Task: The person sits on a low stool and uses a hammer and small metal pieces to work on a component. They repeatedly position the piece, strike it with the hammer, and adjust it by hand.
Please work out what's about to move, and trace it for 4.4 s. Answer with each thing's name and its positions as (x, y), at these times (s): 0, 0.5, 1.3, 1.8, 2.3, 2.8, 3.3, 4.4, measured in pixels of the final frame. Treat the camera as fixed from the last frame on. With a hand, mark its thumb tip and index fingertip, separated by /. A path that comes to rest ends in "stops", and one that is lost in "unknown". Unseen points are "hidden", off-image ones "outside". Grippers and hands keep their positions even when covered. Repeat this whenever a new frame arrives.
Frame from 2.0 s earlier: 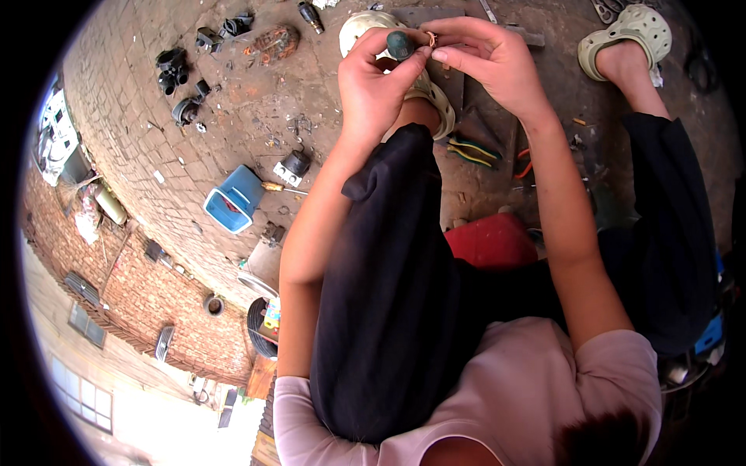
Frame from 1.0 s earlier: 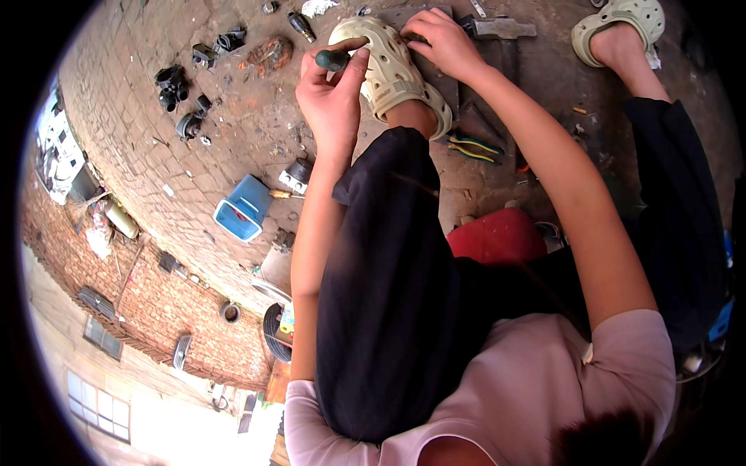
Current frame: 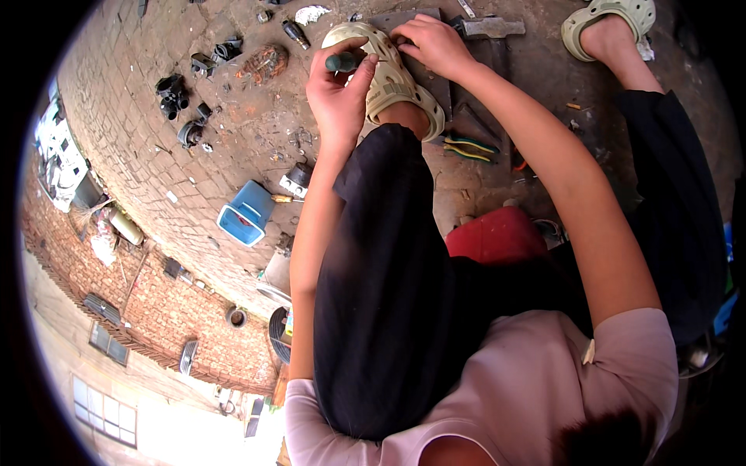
green-handled screwdriver: (342, 62) (366, 64) (379, 54) (379, 56) (377, 58) (383, 62) (387, 59) (364, 70)
left hand: (371, 58)/(362, 45) (386, 62)/(381, 48) (393, 54)/(380, 43) (394, 56)/(382, 46) (391, 57)/(380, 49) (393, 62)/(387, 51) (398, 60)/(393, 48) (381, 62)/(368, 55)
right hand: (401, 46)/(394, 35) (401, 46)/(393, 33) (489, 59)/(495, 53) (479, 69)/(493, 76) (479, 65)/(488, 78) (480, 64)/(489, 77) (481, 63)/(490, 76) (483, 52)/(501, 49)

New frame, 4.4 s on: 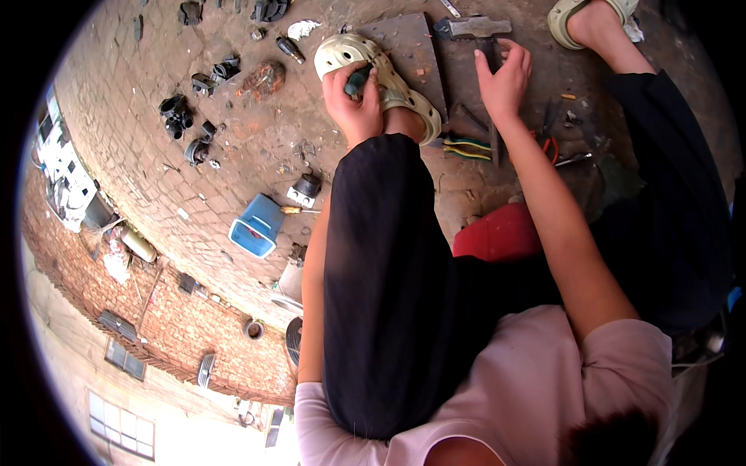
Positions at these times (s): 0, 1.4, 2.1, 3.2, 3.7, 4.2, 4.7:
green-handled screwdriver: (358, 79) (346, 68) (335, 76) (348, 76) (361, 62) (367, 53) (384, 51)
left hand: (374, 70)/(361, 64) (374, 60)/(362, 54) (362, 60)/(346, 55) (371, 69)/(353, 59) (378, 60)/(363, 49) (379, 58)/(370, 40) (389, 59)/(383, 33)
right hand: (474, 51)/(492, 47) (392, 48)/(385, 53) (395, 49)/(388, 38) (395, 54)/(390, 45) (395, 54)/(386, 43) (394, 54)/(389, 44) (394, 28)/(396, 23)

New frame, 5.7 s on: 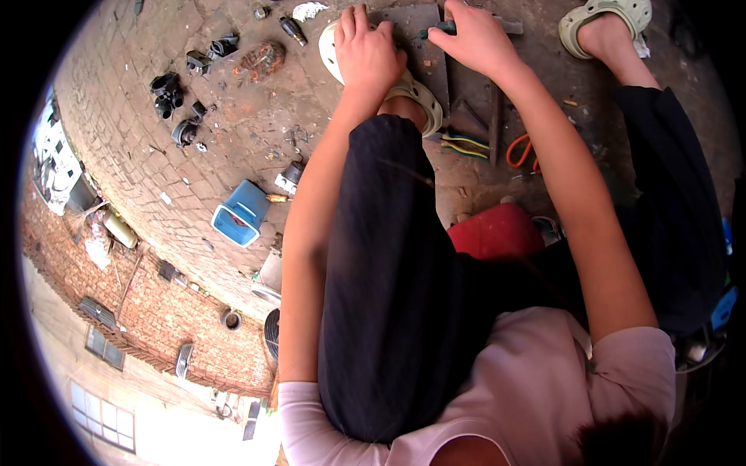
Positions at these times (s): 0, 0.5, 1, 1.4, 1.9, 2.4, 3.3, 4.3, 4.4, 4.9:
green-handled screwdriver: (438, 30) (437, 33) (416, 29) (412, 27) (419, 23) (425, 19) (379, 45) (378, 26) (378, 25) (373, 21)
steel hammer with dark handle: (508, 33) (508, 33) (508, 33) (508, 33) (508, 33) (508, 33) (508, 33) (498, 46) stops
left hand: (395, 50)/(384, 24) (396, 45)/(386, 31) (392, 46)/(387, 31) (379, 40)/(360, 16) (341, 47)/(332, 52) (344, 54)/(319, 55) (403, 41)/(389, 20) (391, 36)/(385, 24) (392, 35)/(386, 23) (389, 30)/(379, 14)
right hand: (433, 33)/(452, 23) (435, 37)/(444, 26) (415, 23)/(429, 26) (415, 28)/(425, 27) (428, 38)/(438, 30) (415, 25)/(425, 20) (390, 25)/(402, 7) (478, 51)/(478, 64) (480, 50)/(479, 64) (494, 37)/(482, 61)

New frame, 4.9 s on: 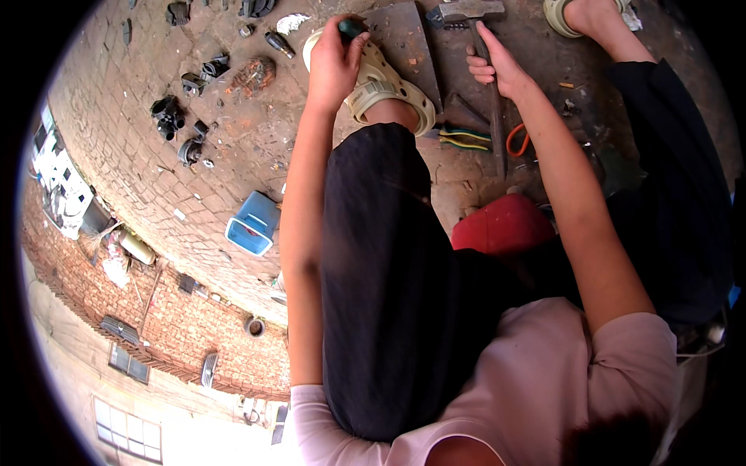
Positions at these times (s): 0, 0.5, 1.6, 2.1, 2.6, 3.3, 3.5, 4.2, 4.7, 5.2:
green-handled screwdriver: (351, 28) (360, 27) (377, 30) (357, 33) (308, 50) (279, 77) (295, 75) (313, 85) (302, 78) (293, 82)
steel hammer with dark handle: (478, 37) (477, 26) (420, 41) (452, 34) (505, 31) (491, 37) stops
small metal component with copper wire: hidden hidden hidden hidden hidden (381, 45) (374, 39) (357, 60) (373, 35) (381, 49)
left hand: (368, 34)/(355, 20) (376, 36)/(366, 23) (390, 40)/(378, 24) (376, 33)/(364, 24) (322, 46)/(315, 40) (289, 71)/(280, 62) (318, 67)/(309, 57) (349, 72)/(350, 61) (328, 61)/(331, 49) (306, 65)/(304, 53)
right hand: (478, 26)/(469, 52) (488, 23)/(480, 54) (439, 53)/(443, 33) (459, 44)/(473, 62) (495, 35)/(503, 55) (385, 47)/(379, 37) (377, 40)/(381, 33) (368, 63)/(347, 42) (385, 44)/(377, 29) (386, 50)/(378, 40)

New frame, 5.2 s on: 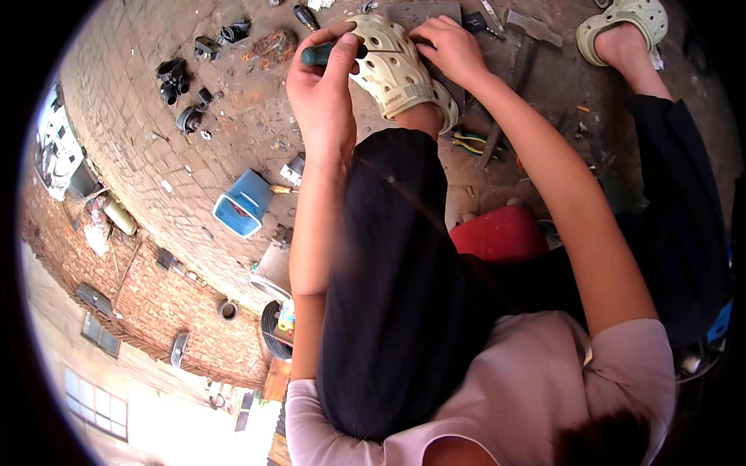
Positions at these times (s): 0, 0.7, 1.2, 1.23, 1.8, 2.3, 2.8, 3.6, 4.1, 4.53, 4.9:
green-handled screwdriver: (331, 54) (348, 43) (387, 31) (388, 30) (382, 20) (384, 17) (384, 22) (383, 25) (390, 23) (390, 24) (382, 17)
left hand: (350, 38)/(348, 27) (374, 33)/(367, 22) (401, 33)/(390, 17) (403, 33)/(391, 17) (398, 26)/(381, 12) (389, 27)/(375, 8) (399, 29)/(380, 19) (399, 31)/(377, 23) (406, 29)/(386, 19) (404, 31)/(388, 18) (397, 26)/(379, 4)
right hand: (418, 44)/(413, 32) (418, 35)/(417, 27) (420, 35)/(421, 26) (420, 36)/(421, 26) (419, 37)/(421, 27) (430, 44)/(424, 28) (419, 42)/(413, 26) (417, 37)/(415, 26) (419, 36)/(417, 26) (508, 54)/(529, 55) (511, 52)/(504, 62)

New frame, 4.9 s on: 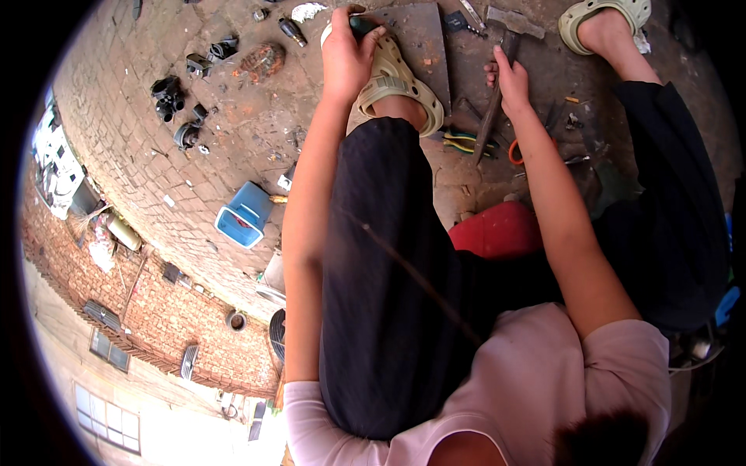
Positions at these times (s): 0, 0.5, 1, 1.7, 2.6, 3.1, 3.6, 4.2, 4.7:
green-handled screwdriver: (361, 24) (362, 30) (368, 31) (372, 31) (376, 36) (371, 39) (376, 36) (349, 34) (331, 47)
steel hammer with dark handle: (509, 45) (510, 45) (511, 44) (492, 26) (371, 96) (369, 104) (386, 109) (494, 45) (502, 53)
left hand: (378, 32)/(358, 13) (383, 33)/(367, 19) (388, 33)/(372, 20) (390, 37)/(383, 21) (398, 40)/(393, 22) (392, 42)/(385, 24) (396, 39)/(391, 24) (371, 28)/(364, 17) (356, 37)/(346, 27)
right hand: (495, 48)/(490, 59) (501, 43)/(483, 60) (521, 42)/(496, 58) (491, 39)/(486, 63) (372, 128)/(414, 119) (367, 136)/(412, 122) (385, 134)/(412, 127) (486, 61)/(502, 77) (434, 47)/(439, 29)

